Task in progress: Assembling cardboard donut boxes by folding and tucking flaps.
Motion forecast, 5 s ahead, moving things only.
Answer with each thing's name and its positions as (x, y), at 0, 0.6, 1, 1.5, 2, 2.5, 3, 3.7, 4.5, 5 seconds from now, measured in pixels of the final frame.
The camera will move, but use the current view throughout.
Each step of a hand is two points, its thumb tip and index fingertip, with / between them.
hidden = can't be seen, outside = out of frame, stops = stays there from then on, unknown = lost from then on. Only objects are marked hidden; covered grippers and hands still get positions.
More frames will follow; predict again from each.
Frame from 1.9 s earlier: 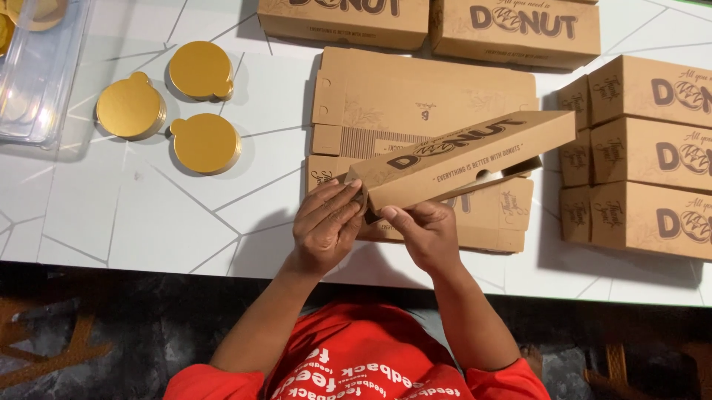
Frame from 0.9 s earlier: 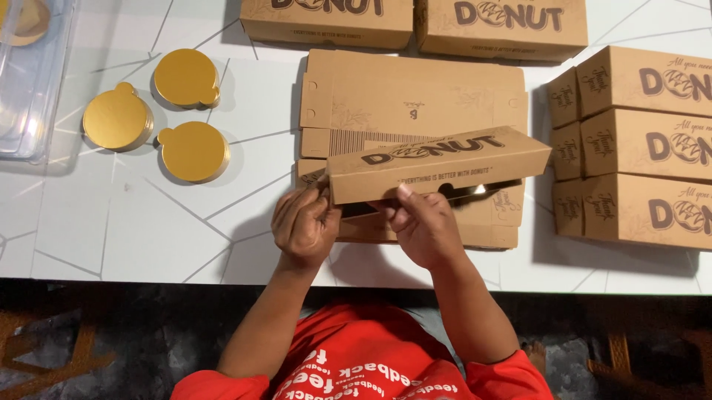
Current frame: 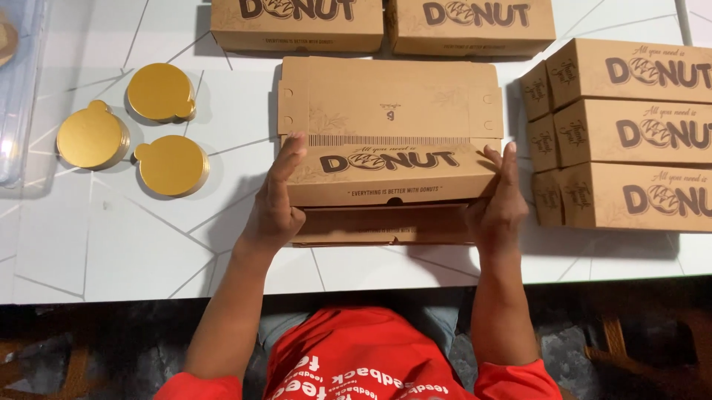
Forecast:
left hand: (282, 187)/(305, 147) (280, 196)/(314, 176) (282, 202)/(311, 184) (291, 221)/(316, 195) (322, 233)/(334, 188) (355, 226)/(353, 166) (360, 224)/(354, 155) (353, 220)/(355, 160) (340, 217)/(345, 187) (341, 217)/(343, 185)
right hand: (498, 177)/(512, 145) (492, 188)/(496, 151) (492, 197)/(483, 157) (473, 211)/(474, 177) (463, 212)/(467, 186) (424, 218)/(431, 169) (391, 211)/(398, 162) (439, 211)/(445, 160) (360, 218)/(376, 160) (432, 212)/(439, 154)

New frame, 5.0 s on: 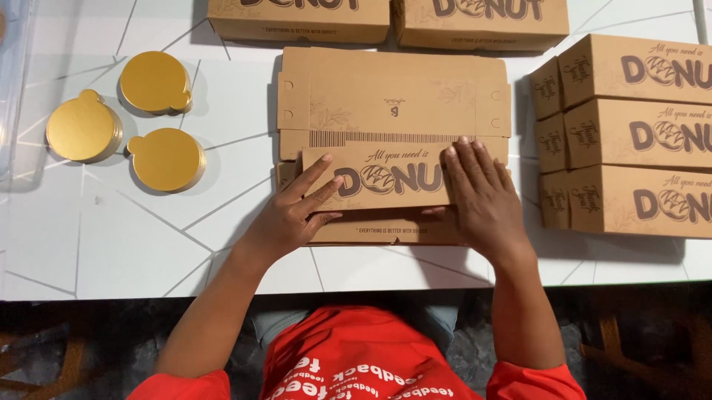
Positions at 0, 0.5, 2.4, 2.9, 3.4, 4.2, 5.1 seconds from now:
folded cardboard donut box: (394, 178) (401, 176) hidden hidden (699, 46) stops
left hand: (343, 214)/(347, 182) (341, 213)/(340, 179) (335, 199)/(332, 177) (336, 198)/(333, 179) (332, 200)/(333, 184) (346, 247)/(342, 188) (332, 242)/(335, 194)

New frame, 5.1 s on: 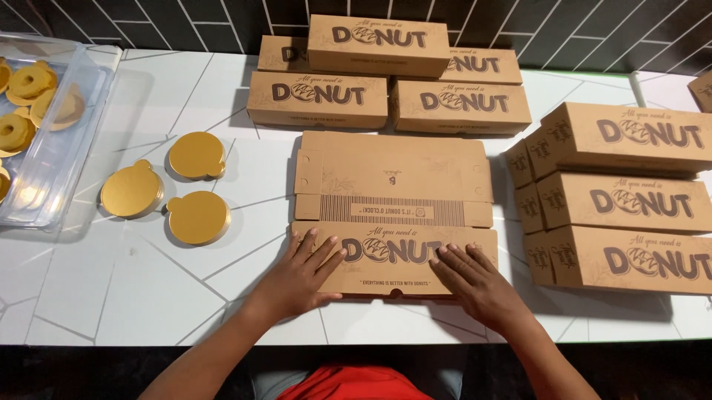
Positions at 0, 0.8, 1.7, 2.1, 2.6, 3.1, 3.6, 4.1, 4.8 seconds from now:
flat cardboard donut box blank: (394, 211) (394, 212) (412, 187) (410, 215) (388, 231) stops
left hand: (338, 298)/(341, 253) (295, 280)/(316, 266) (304, 262)/(320, 256) (262, 181)/(258, 158) (327, 177)/(325, 145) (373, 212)/(370, 183) (374, 212)/(371, 183) (386, 202)/(384, 170) (420, 185)/(429, 163)
right hand: (455, 280)/(435, 263) (480, 279)/(455, 260) (488, 271)/(476, 264) (604, 191)/(617, 173) (441, 181)/(442, 151) (398, 214)/(403, 182) (456, 198)/(458, 178) (454, 190)/(477, 163) (447, 182)/(446, 160)

